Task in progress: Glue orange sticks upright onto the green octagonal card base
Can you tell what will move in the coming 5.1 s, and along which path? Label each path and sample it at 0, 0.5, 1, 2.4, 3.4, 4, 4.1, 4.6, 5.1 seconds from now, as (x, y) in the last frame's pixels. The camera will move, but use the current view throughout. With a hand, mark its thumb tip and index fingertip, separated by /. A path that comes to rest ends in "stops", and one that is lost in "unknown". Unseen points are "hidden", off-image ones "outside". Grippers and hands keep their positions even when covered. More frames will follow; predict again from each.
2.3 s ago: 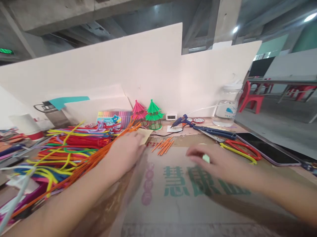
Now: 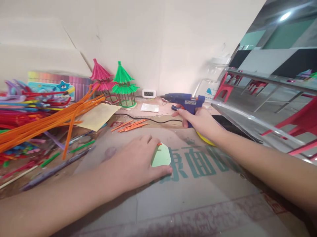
green octagonal card base: (158, 157) (151, 156) (150, 155) (143, 156) stops
short orange stick: (159, 144) (150, 149) (149, 147) (120, 121) (133, 133) (134, 136) stops
blue hot glue gun: (186, 101) (183, 119) (178, 126) (174, 135) (182, 138) (179, 146) (178, 145) (182, 146) (186, 147)
left hand: (168, 167)/(158, 154) (153, 156)/(153, 152) (158, 165)/(150, 152) (128, 112)/(135, 122) (129, 123)/(131, 130) (129, 125)/(132, 132) stops
right hand: (178, 110)/(176, 114) (178, 124)/(177, 128) (181, 128)/(178, 137) (184, 145)/(182, 149) (184, 154)/(177, 155) (185, 168)/(185, 159) (185, 169)/(184, 159) (184, 170)/(186, 158) (183, 164)/(186, 158)

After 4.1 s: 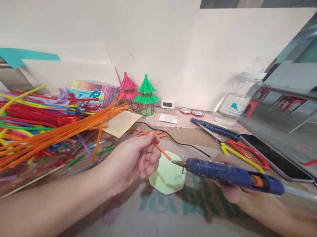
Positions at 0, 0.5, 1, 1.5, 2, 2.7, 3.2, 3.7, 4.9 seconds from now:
short orange stick: (159, 148) (159, 148) (159, 149) (154, 138) (151, 136) (166, 165) (163, 163) (163, 165) (162, 167)
blue hot glue gun: (229, 175) (229, 174) (229, 175) (210, 140) (179, 111) (182, 124) (182, 124) (180, 115) (173, 111)
left hand: (154, 136)/(158, 143) (154, 136)/(159, 144) (154, 137)/(158, 145) (156, 125)/(159, 142) (158, 131)/(152, 136) (172, 162)/(169, 170) (168, 159)/(163, 165) (168, 159)/(165, 167) (166, 160)/(164, 168)
right hand: (230, 205)/(217, 187) (226, 206)/(218, 185) (220, 196)/(217, 185) (201, 145)/(197, 152) (179, 114)/(181, 114) (189, 158)/(183, 151) (204, 127)/(198, 116) (188, 119)/(184, 116) (178, 117)/(179, 113)

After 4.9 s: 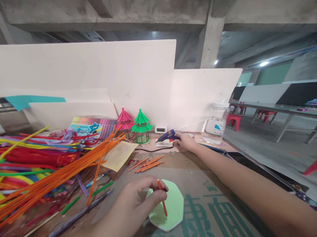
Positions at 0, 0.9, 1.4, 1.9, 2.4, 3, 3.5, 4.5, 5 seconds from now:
short orange stick: (162, 198) (163, 199) (164, 198) (162, 197) (167, 197) (169, 199) (170, 201) (171, 205) (171, 204)
left hand: (165, 190)/(164, 200) (167, 190)/(166, 200) (166, 191)/(165, 199) (166, 187)/(165, 196) (171, 191)/(170, 200) (173, 194)/(171, 204) (174, 196)/(172, 206) (177, 204)/(172, 211) (177, 205)/(172, 209)

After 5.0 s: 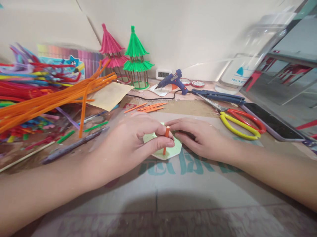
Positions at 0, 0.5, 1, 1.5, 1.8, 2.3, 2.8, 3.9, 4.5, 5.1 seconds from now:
left hand: (173, 141)/(166, 145) (173, 148)/(177, 130) (155, 170)/(169, 132) (158, 160)/(173, 136) (158, 159)/(173, 134) (159, 159)/(175, 134) (160, 159)/(175, 135) (159, 159)/(164, 142) (158, 159)/(174, 132) (158, 158)/(174, 135)
right hand: (176, 135)/(166, 133) (177, 134)/(166, 132) (192, 118)/(182, 106) (176, 138)/(159, 115) (171, 142)/(152, 128) (171, 141)/(155, 134) (169, 145)/(155, 139) (175, 147)/(158, 124) (169, 150)/(158, 127) (169, 148)/(157, 135)

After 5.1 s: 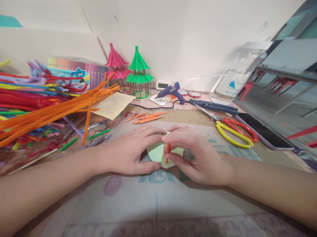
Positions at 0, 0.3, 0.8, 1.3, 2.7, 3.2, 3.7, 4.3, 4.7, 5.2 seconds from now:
short orange stick: (167, 151) (168, 151) (168, 151) (169, 152) (166, 144) (167, 144) (171, 143) (170, 144) (170, 146) (166, 143)
left hand: (159, 166)/(174, 143) (159, 166)/(174, 143) (160, 167)/(174, 147) (159, 167)/(171, 148) (158, 163)/(170, 140) (160, 160)/(169, 142) (163, 162)/(170, 148) (163, 161)/(169, 151) (163, 161)/(170, 150) (161, 158)/(173, 139)

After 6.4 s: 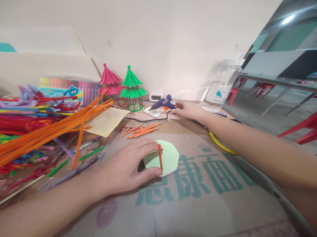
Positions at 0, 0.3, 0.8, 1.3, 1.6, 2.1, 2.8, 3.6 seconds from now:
short orange stick: (160, 158) (166, 156) (171, 157) (165, 150) stops
blue hot glue gun: (163, 103) (165, 103) (213, 124) (214, 145) (213, 165) (208, 183) (207, 188) (215, 184)
left hand: (161, 171)/(162, 153) (167, 171)/(167, 163) (173, 179)/(170, 173) (168, 170)/(165, 172) stops
right hand: (171, 112)/(173, 109) (167, 109)/(168, 106) (200, 130)/(197, 130) (204, 159)/(201, 154) (214, 183)/(210, 171) (199, 193)/(206, 179) (202, 190)/(209, 187) (210, 182)/(213, 183)

